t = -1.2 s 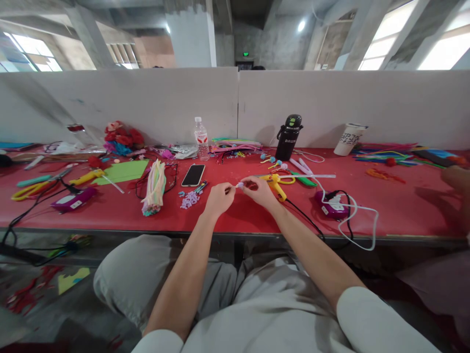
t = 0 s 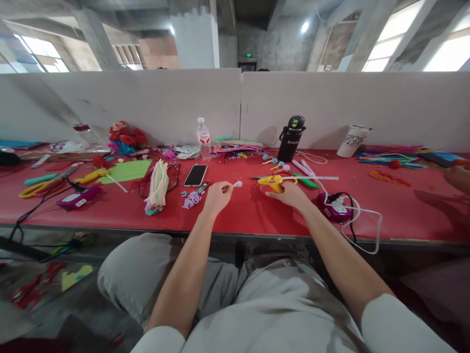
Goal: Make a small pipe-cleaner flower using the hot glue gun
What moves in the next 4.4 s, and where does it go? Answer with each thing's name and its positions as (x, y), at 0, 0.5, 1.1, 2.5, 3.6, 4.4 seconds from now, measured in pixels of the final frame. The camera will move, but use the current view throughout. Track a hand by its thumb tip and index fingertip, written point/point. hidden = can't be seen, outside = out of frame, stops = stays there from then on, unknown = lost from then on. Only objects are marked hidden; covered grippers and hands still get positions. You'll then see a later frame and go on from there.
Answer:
lilac pipe-cleaner flower with pink stem: (238, 184) (237, 184) (237, 184) (237, 185) (237, 181) (240, 175)
yellow hot glue gun: (274, 182) (264, 185) (263, 185) (263, 185) (273, 182) (275, 184)
left hand: (233, 187)/(234, 191) (233, 188)/(235, 190) (234, 188)/(236, 190) (233, 187)/(235, 190) (232, 183)/(234, 187) (234, 179)/(237, 181)
right hand: (269, 193)/(277, 190) (257, 193)/(258, 195) (256, 193)/(261, 199) (256, 193)/(257, 196) (267, 192)/(274, 186) unknown

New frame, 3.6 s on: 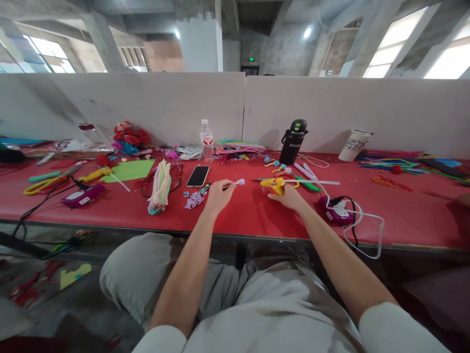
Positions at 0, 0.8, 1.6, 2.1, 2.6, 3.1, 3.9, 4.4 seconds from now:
lilac pipe-cleaner flower with pink stem: (240, 182) (243, 176) (247, 178) (246, 176) (233, 170) (235, 176) (240, 179) (243, 177)
left hand: (235, 184)/(237, 188) (237, 180)/(240, 182) (241, 181)/(243, 183) (239, 179)/(242, 182) (228, 175)/(230, 178) (231, 179)/(232, 183) (235, 183)/(235, 191) (237, 181)/(237, 191)

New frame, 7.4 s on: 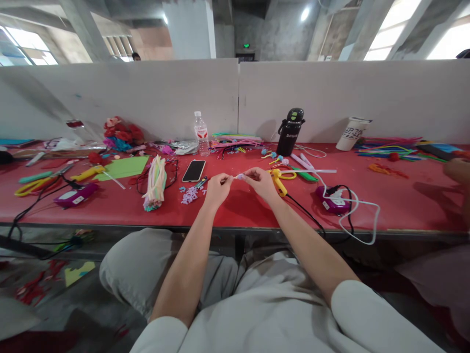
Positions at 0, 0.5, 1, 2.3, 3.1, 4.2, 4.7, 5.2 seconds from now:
yellow hot glue gun: (278, 177) (278, 177) (278, 177) (278, 177) (273, 176) (259, 178) stops
right hand: (242, 177)/(246, 176) (248, 172)/(248, 173) (245, 175)/(246, 177) (245, 177)/(254, 176) (272, 186)/(282, 183) (253, 184)/(258, 191) (252, 184)/(257, 191) unknown

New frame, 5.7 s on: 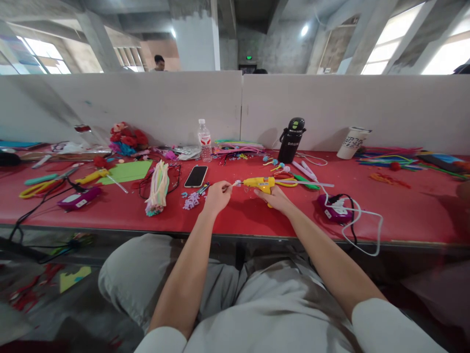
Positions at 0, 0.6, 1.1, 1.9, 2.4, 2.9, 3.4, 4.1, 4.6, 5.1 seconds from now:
lilac pipe-cleaner flower with pink stem: (237, 183) (233, 177) (224, 175) (207, 172) (222, 170) (242, 181) stops
yellow hot glue gun: (262, 184) (270, 183) (274, 184) stops
small lilac pipe-cleaner petal: hidden hidden hidden hidden (228, 188) (238, 193) (240, 189) (241, 189) (247, 182) (247, 182)
left hand: (232, 187)/(234, 191) (228, 182)/(230, 185) (218, 179)/(219, 182) (200, 177)/(202, 179) (219, 177)/(220, 180) (236, 186)/(237, 189) (238, 187)/(238, 192) (240, 185)/(240, 192) (234, 185)/(236, 187) (236, 187)/(239, 188)
right hand: (255, 191)/(256, 192) (263, 192)/(268, 188) (273, 192)/(282, 193) (206, 197)/(208, 198) (229, 191)/(228, 190) (238, 195)/(242, 198) (241, 192)/(240, 195) (244, 191)/(244, 192) (251, 182)/(250, 183) (250, 181)/(249, 183)

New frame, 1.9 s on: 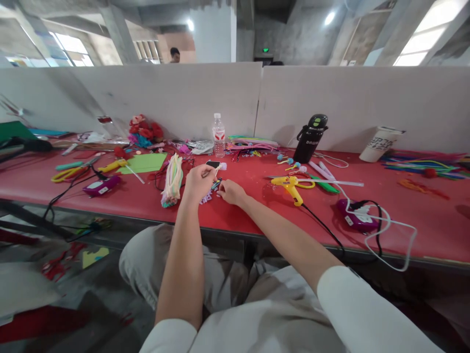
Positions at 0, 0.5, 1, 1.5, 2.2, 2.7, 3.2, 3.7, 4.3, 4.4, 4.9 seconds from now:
lilac pipe-cleaner flower with pink stem: (222, 167) (237, 166) (257, 178) (260, 179) (262, 176) (257, 176) (260, 178) (260, 179) (257, 177) (256, 176) (251, 174)
small lilac pipe-cleaner petal: hidden (243, 184) (253, 190) (255, 186) (256, 186) (263, 180) (263, 179) (263, 180) hidden hidden hidden
left hand: (215, 171)/(217, 174) (234, 173)/(234, 175) (251, 183)/(251, 187) (253, 184)/(252, 189) (255, 183)/(254, 190) (249, 182)/(251, 184) (251, 184)/(253, 185) (250, 184)/(253, 187) (249, 182)/(250, 187) stops
right hand: (218, 191)/(220, 193) (244, 187)/(242, 186) (253, 192)/(256, 196) (256, 189)/(254, 192) (259, 189)/(259, 190) (268, 180)/(266, 181) (266, 179)/(264, 181) (265, 180)/(264, 183) (265, 179)/(266, 185) (267, 179)/(267, 183) (272, 193)/(277, 201)

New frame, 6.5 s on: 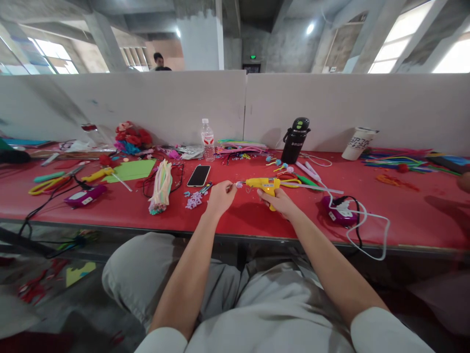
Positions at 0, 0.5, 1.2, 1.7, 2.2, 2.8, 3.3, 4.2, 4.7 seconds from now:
lilac pipe-cleaner flower with pink stem: (239, 184) (239, 184) (240, 185) (235, 179) (216, 180) (214, 178) (222, 173) (237, 175) (237, 177)
yellow hot glue gun: (266, 186) (265, 186) (265, 186) (275, 183) (280, 186) stops
left hand: (236, 185)/(235, 193) (237, 186)/(235, 193) (237, 186)/(235, 193) (231, 180)/(232, 188) (213, 181)/(213, 189) (210, 179)/(211, 186) (220, 177)/(225, 181) (235, 182)/(237, 189) (234, 183)/(235, 192)
right hand: (258, 191)/(261, 197) (257, 192)/(261, 199) (258, 192)/(265, 202) (267, 191)/(271, 190) (282, 194)/(292, 193) (224, 190)/(223, 188) (231, 190)/(231, 189) (238, 183)/(239, 186) (238, 186)/(239, 190)

